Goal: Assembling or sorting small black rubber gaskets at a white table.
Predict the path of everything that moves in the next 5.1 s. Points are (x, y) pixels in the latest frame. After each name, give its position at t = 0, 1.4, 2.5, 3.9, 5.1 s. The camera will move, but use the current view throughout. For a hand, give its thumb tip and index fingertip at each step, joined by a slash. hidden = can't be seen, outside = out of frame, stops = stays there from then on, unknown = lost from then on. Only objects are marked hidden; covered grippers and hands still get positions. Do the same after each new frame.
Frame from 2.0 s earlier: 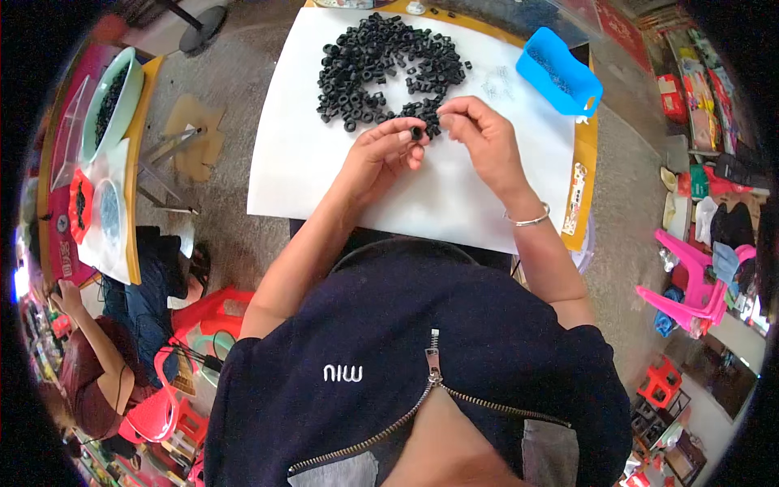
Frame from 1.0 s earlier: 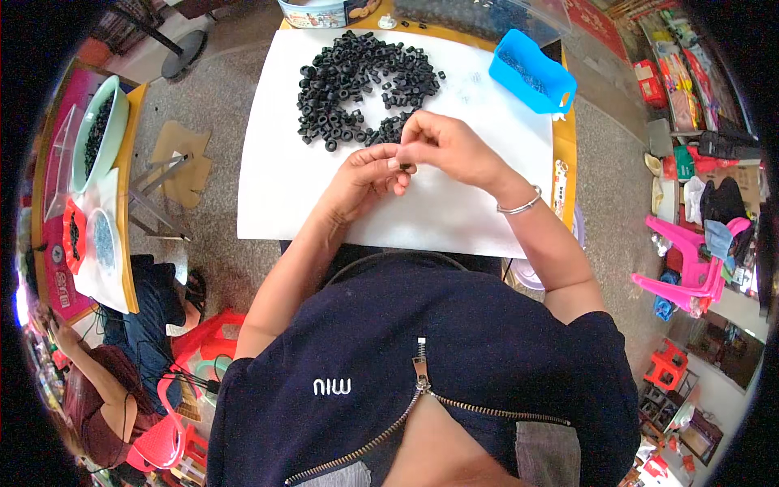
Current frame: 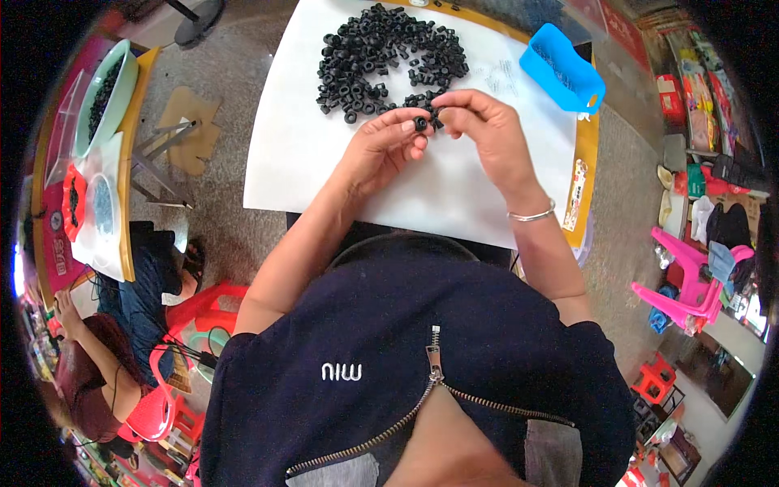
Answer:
small black plug insert: (436, 112) (435, 132) hidden hidden hidden
left hand: (410, 121)/(425, 115) (419, 130)/(430, 124) (412, 126)/(427, 128) (408, 124)/(425, 144) (400, 113)/(415, 110)
right hand: (448, 113)/(435, 108) (441, 138)/(436, 123) (416, 129)/(413, 117) (432, 99)/(431, 89) (419, 129)/(415, 111)

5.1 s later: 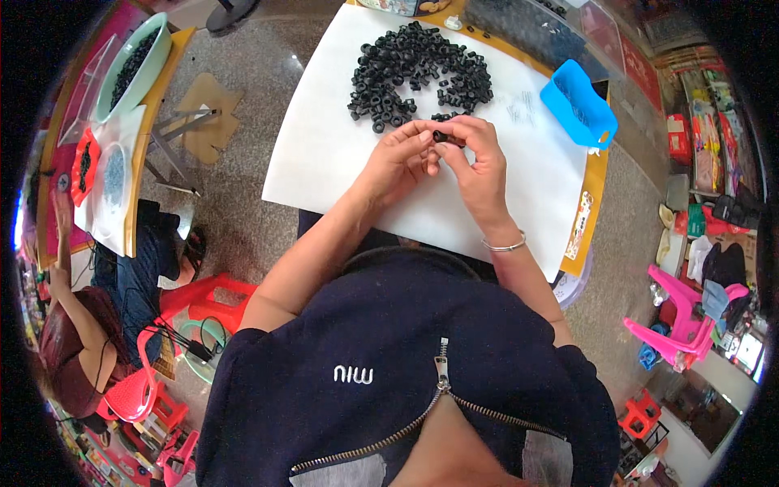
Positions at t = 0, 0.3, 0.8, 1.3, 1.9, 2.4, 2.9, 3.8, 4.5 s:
right hand: (443, 147)/(441, 129) (481, 145)/(481, 131) (451, 154)/(459, 144) (513, 134)/(515, 130) (502, 102)/(501, 93) (470, 129)/(462, 120) (456, 144)/(449, 131) (474, 143)/(474, 135) (473, 148)/(467, 137)

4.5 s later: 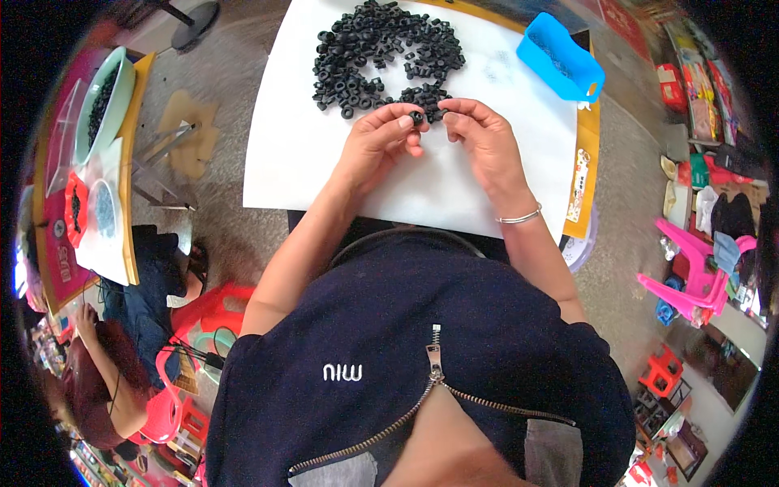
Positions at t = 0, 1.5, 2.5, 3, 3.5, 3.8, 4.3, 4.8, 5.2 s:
black ring-shaped gasket: (416, 118) (421, 123) hidden hidden hidden hidden (441, 132) (435, 137) (420, 132)
small black plug insert: (441, 112) (429, 123) hidden hidden hidden hidden hidden hidden (445, 134)
left hand: (407, 118)/(419, 112) (412, 121)/(422, 117) (424, 126)/(435, 121) (401, 118)/(417, 133) (457, 126)/(469, 121) (460, 122)/(469, 128) (427, 120)/(447, 135) (422, 126)/(439, 127) (406, 126)/(419, 119)
right hand: (450, 117)/(441, 107) (441, 131)/(433, 114) (435, 139)/(429, 121) (397, 114)/(393, 110) (461, 88)/(431, 108) (464, 91)/(437, 109) (449, 133)/(445, 122) stops

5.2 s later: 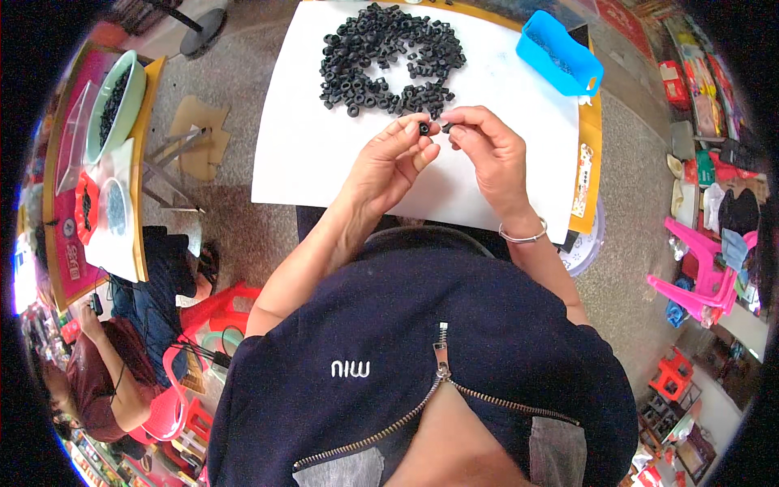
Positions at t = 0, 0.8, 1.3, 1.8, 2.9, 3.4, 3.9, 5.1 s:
left hand: (410, 122)/(422, 115) (414, 132)/(426, 120) (419, 136)/(426, 127) (417, 140)/(424, 131) (429, 136)/(444, 137) (447, 144)/(458, 141) (453, 135)/(459, 128) (417, 127)/(432, 123)
right hand: (455, 130)/(448, 118) (449, 135)/(440, 121) (446, 139)/(436, 126) (442, 146)/(434, 130) (437, 131)/(428, 121) (456, 117)/(441, 106) (452, 101)/(431, 118) (438, 138)/(433, 124)

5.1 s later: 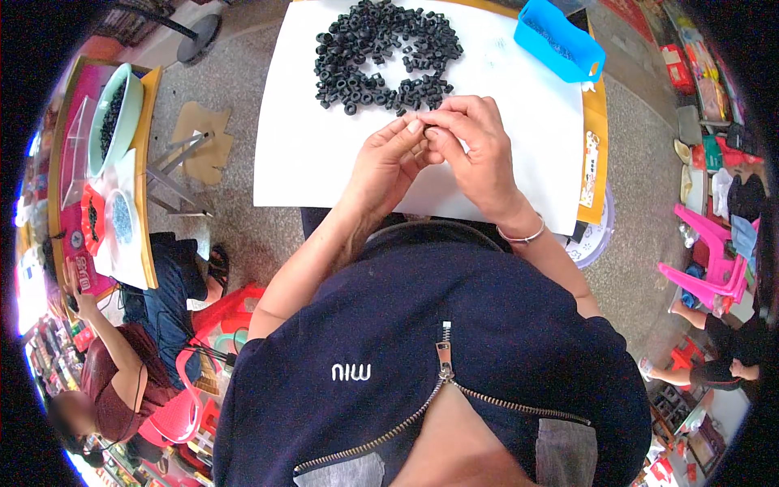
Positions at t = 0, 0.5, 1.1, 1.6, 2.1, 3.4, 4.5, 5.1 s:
black ring-shaped gasket: (428, 130) (401, 122) (401, 125) (396, 126) (416, 130) (418, 147) (420, 142) (423, 148)
small black plug insert: hidden hidden (433, 106) (449, 108) (424, 125) hidden hidden hidden
left hand: (415, 123)/(431, 117) (391, 124)/(400, 113) (392, 130)/(401, 114) (387, 129)/(398, 116) (403, 131)/(416, 118) (408, 138)/(417, 134) (411, 138)/(421, 131) (420, 145)/(433, 143)
right hand: (437, 133)/(431, 119) (466, 107)/(464, 96) (440, 110)/(437, 99) (456, 114)/(443, 96) (434, 125)/(424, 118) (434, 144)/(423, 135) (430, 147)/(426, 136) (426, 156)/(424, 144)

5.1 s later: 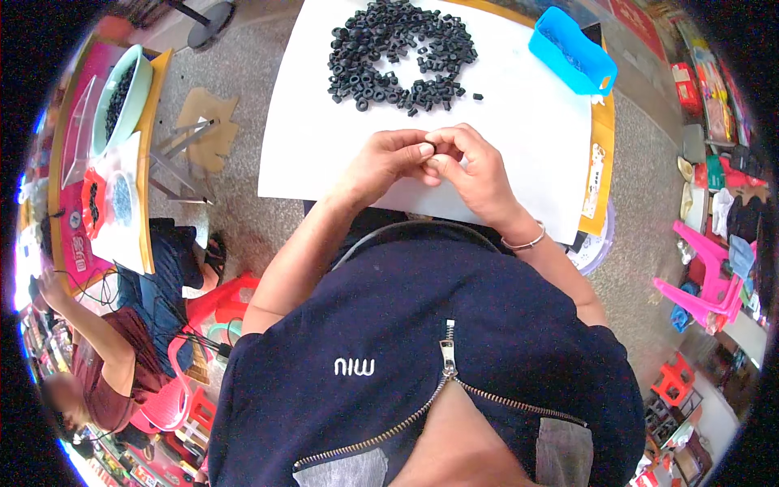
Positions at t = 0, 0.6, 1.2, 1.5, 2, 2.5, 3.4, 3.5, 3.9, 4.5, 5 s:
black ring-shaped gasket: (432, 149) (433, 141) (434, 132) (435, 135) (433, 132) (433, 134) (429, 136) hidden hidden hidden outside
left hand: (430, 145)/(442, 144) (445, 135)/(456, 140) (421, 126)/(440, 125) (426, 135)/(439, 125) (424, 135)/(435, 124) (423, 134)/(434, 127) (424, 136)/(430, 127) (433, 139)/(436, 129) (428, 137)/(437, 133) (436, 136)/(451, 142) (387, 99)/(414, 107)
right hand: (436, 157)/(434, 144) (451, 119)/(431, 118) (444, 134)/(440, 122) (453, 123)/(443, 117) (452, 132)/(444, 121) (452, 136)/(445, 124) (445, 144)/(440, 132) (443, 145)/(439, 133) (446, 144)/(442, 132) (432, 127)/(421, 125) outside

